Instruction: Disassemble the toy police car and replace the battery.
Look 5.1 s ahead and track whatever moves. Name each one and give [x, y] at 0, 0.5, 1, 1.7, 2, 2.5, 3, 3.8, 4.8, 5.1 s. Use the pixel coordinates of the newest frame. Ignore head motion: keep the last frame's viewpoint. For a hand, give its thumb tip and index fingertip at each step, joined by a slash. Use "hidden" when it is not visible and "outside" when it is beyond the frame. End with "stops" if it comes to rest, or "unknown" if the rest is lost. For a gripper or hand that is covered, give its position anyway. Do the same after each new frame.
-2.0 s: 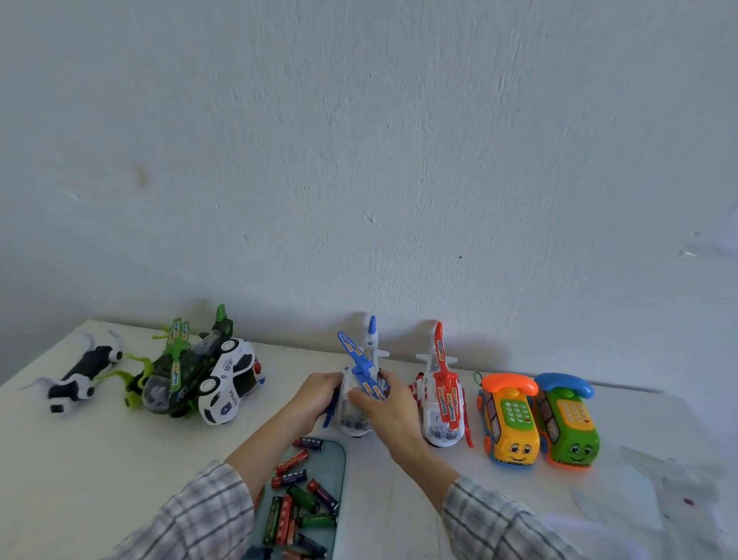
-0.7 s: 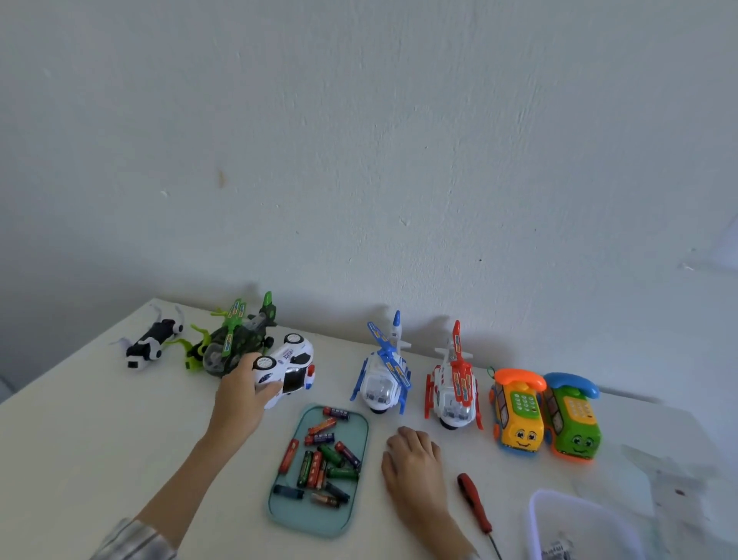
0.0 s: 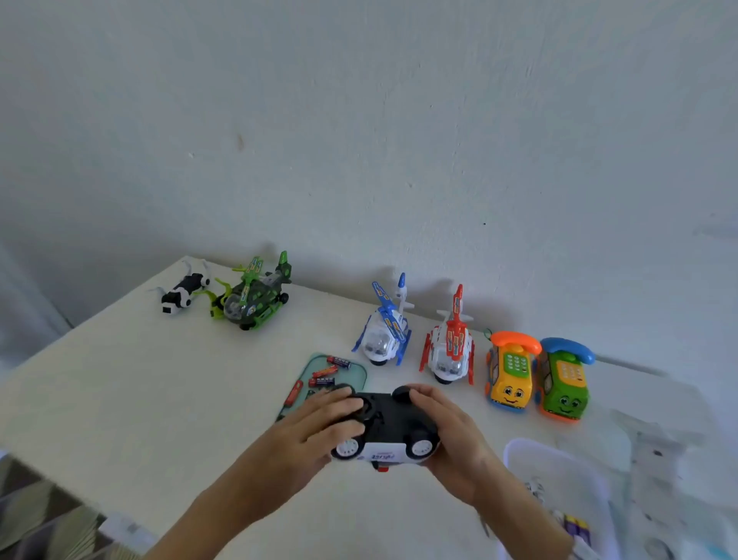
toy police car: [384, 428] [397, 471] [393, 470] [406, 463] [419, 469] [421, 468] [417, 465] [423, 468] [408, 466] [413, 467]
red-handled screwdriver: [458, 449] [458, 449] [458, 449] [465, 456] [502, 459] [467, 453] [455, 445] [498, 477] [523, 480] [502, 465]
left hand: [341, 444]/[361, 421] [414, 455]/[352, 404] [429, 484]/[383, 406] [399, 503]/[418, 422] [415, 508]/[429, 430] [411, 503]/[429, 433] [418, 493]/[428, 424] [420, 486]/[419, 443] [427, 398]/[410, 374] [419, 493]/[405, 409]
right hand: [404, 399]/[394, 402] [420, 490]/[429, 477] [447, 465]/[433, 482] [470, 478]/[486, 439] [483, 462]/[520, 436] [447, 440]/[469, 421] [440, 440]/[452, 417] [493, 466]/[523, 462] [521, 465]/[549, 464] [496, 451]/[525, 447]

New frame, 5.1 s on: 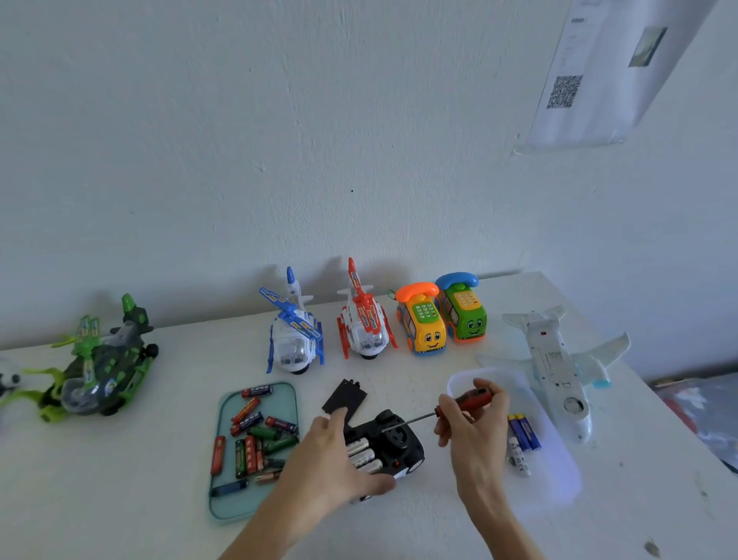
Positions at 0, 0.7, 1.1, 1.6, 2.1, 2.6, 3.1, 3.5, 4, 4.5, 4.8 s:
toy police car: [378, 453] [354, 474] [358, 469] [372, 459] [372, 460] [391, 455] [387, 458] [390, 455] [388, 456] [389, 454] [382, 455]
red-handled screwdriver: [453, 406] [387, 425] [392, 420] [424, 401] [404, 457] [466, 389] [507, 409] [450, 409] [436, 406] [462, 400] [413, 462]
white AA battery: [356, 447] [328, 479] [338, 470] [343, 464] [361, 460] [424, 414] hidden hidden hidden hidden hidden
white AA battery: [369, 466] [336, 507] [348, 496] [354, 492] [371, 489] [385, 485] [381, 493] [386, 488] stops
white AA battery: [362, 457] [331, 493] [342, 484] [348, 480] [363, 478] [375, 476] [370, 484] stops
left hand: [397, 477]/[348, 404] [355, 520]/[336, 441] [370, 510]/[342, 439] [383, 512]/[342, 427] [395, 505]/[364, 447] [405, 505]/[371, 448] [403, 512]/[368, 458] stops
right hand: [445, 398]/[466, 381] [368, 425]/[379, 406] [370, 421]/[381, 394] [419, 397]/[429, 386] [380, 460]/[372, 459] [425, 407]/[443, 404] [501, 420]/[512, 423] [434, 392]/[442, 400] [422, 387]/[431, 400] [442, 375]/[444, 390] [406, 469]/[421, 487]

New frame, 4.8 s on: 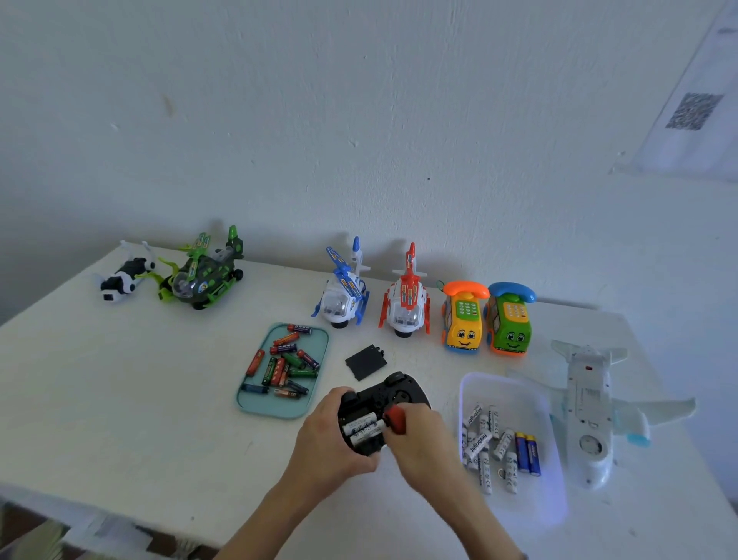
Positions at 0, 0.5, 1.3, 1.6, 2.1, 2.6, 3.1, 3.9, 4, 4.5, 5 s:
toy police car: [378, 412] [380, 411] [351, 446] [347, 455] [350, 448] [371, 435] [371, 432] [373, 429] stops
red-handled screwdriver: [398, 420] [394, 425] [510, 415] [409, 417] [410, 444] [435, 364] [415, 363] [395, 400] [393, 402] [418, 374] [494, 394]
white AA battery: [360, 424] [358, 425] [328, 430] [340, 422] [350, 418] [376, 415] [379, 413] [379, 413] [378, 414] [398, 400] hidden
left hand: [379, 458]/[363, 403] [382, 458]/[361, 402] [317, 466]/[354, 398] [311, 418]/[373, 379] [360, 441]/[331, 376] [393, 455]/[365, 398] [395, 451]/[369, 392] [395, 442]/[376, 384] [395, 439]/[377, 385] [397, 441]/[377, 383] [400, 442]/[375, 377]
right hand: [391, 426]/[397, 441] [372, 424]/[387, 430] [502, 430]/[510, 433] [388, 425]/[400, 427] [383, 421]/[387, 427] [428, 343]/[443, 356] [407, 352]/[421, 362] [404, 404]/[393, 411] [400, 406]/[392, 410] [401, 382]/[407, 384] [483, 405]/[487, 403]

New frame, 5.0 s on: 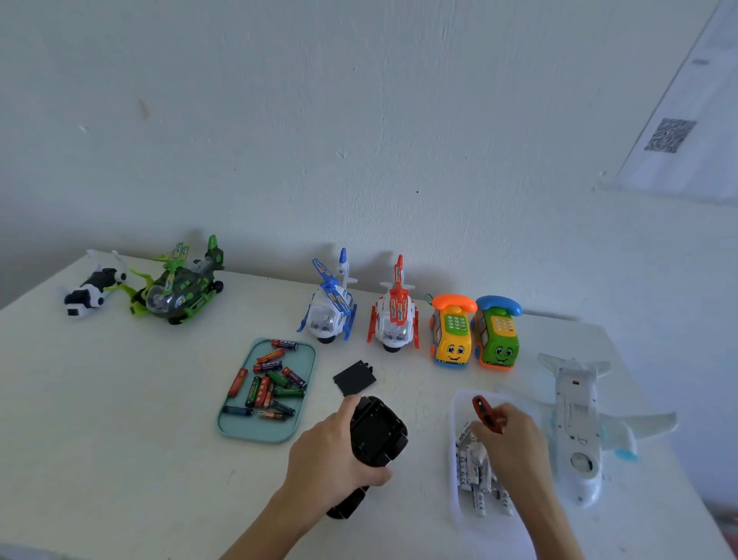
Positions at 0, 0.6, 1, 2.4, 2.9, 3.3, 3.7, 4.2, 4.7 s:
toy police car: [369, 450] [242, 468] [217, 463] [246, 440] [246, 440] [239, 445] [242, 444] stops
red-handled screwdriver: [489, 416] [357, 411] [350, 406] [364, 419] stops
purple and red AA battery: [294, 378] [294, 378] [294, 378] [256, 407] [260, 419] [260, 426] [255, 422] stops
purple and red AA battery: [284, 344] [284, 344] [284, 344] [284, 344] [284, 344] [284, 344] [284, 344] [282, 345] [283, 371]
left hand: [394, 468]/[366, 397] [265, 490]/[249, 412] [229, 493]/[235, 406] [249, 471]/[251, 404] [246, 472]/[254, 404] [242, 476]/[248, 406] stops
right hand: [477, 424]/[480, 422] [368, 425]/[357, 403] [334, 399]/[340, 380] [256, 417]/[253, 406] [242, 423]/[244, 406] [237, 429]/[249, 406] [239, 421]/[243, 401] [287, 352]/[283, 342] [276, 368]/[280, 358]

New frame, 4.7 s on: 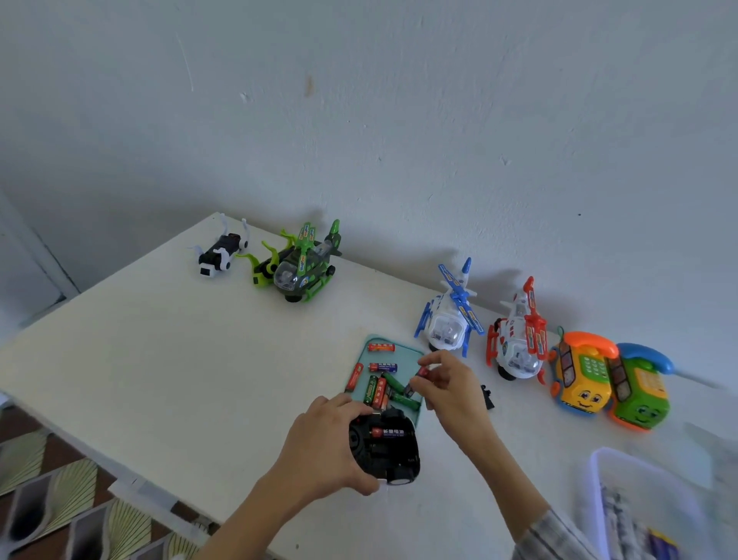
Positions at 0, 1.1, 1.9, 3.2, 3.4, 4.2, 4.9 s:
black battery cover: [488, 397] [488, 397] [488, 397] [488, 397] [488, 397] [488, 397] [473, 408]
purple and red AA battery: [416, 381] [388, 444] [393, 440] hidden hidden [396, 444] [394, 446]
purple and red AA battery: [383, 367] [383, 367] [378, 366] [395, 453] [397, 455] [396, 455] [392, 458]
right hand: [412, 378]/[417, 369] [399, 430]/[408, 460] [388, 358]/[377, 355] [398, 457]/[381, 451] [378, 459]/[369, 452] [380, 461]/[400, 413] [492, 419]/[470, 396]

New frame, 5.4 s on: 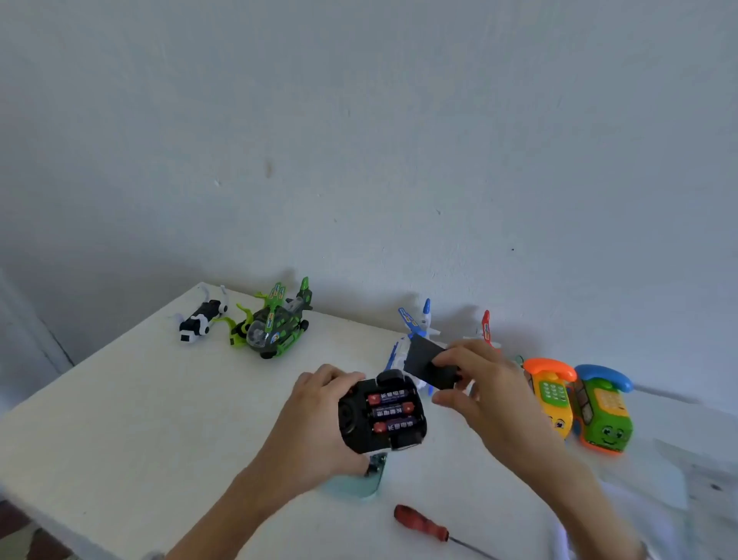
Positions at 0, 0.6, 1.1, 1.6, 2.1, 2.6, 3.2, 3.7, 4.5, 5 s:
toy police car: [378, 415] [514, 217] [529, 212] [528, 209] [526, 210] [531, 209] [541, 209] [550, 193] [606, 235] [612, 224]
black battery cover: [431, 361] [558, 215] [564, 212] [564, 210] [561, 209] [567, 208] [577, 208] [599, 195] outside outside
purple and red AA battery: [386, 396] hidden hidden hidden hidden hidden hidden hidden [665, 248] [650, 247]
purple and red AA battery: [393, 410] hidden hidden hidden hidden hidden hidden hidden [646, 266] [623, 259]
purple and red AA battery: [393, 425] hidden hidden hidden hidden hidden hidden hidden [618, 274] [594, 263]
left hand: [371, 463]/[374, 376] [485, 273]/[504, 164] [497, 263]/[524, 157] [496, 257]/[523, 153] [494, 259]/[521, 156] [498, 258]/[531, 152] [508, 259]/[538, 151] [515, 248]/[548, 134] [589, 281]/[587, 118] [649, 340]/[549, 126]
right hand: [434, 393]/[427, 366] [592, 263]/[573, 228] [593, 253]/[579, 224] [591, 252]/[577, 223] [589, 247]/[576, 219] [596, 252]/[584, 219] [601, 253]/[591, 223] [629, 225]/[615, 202] outside/[666, 214] outside/[690, 211]

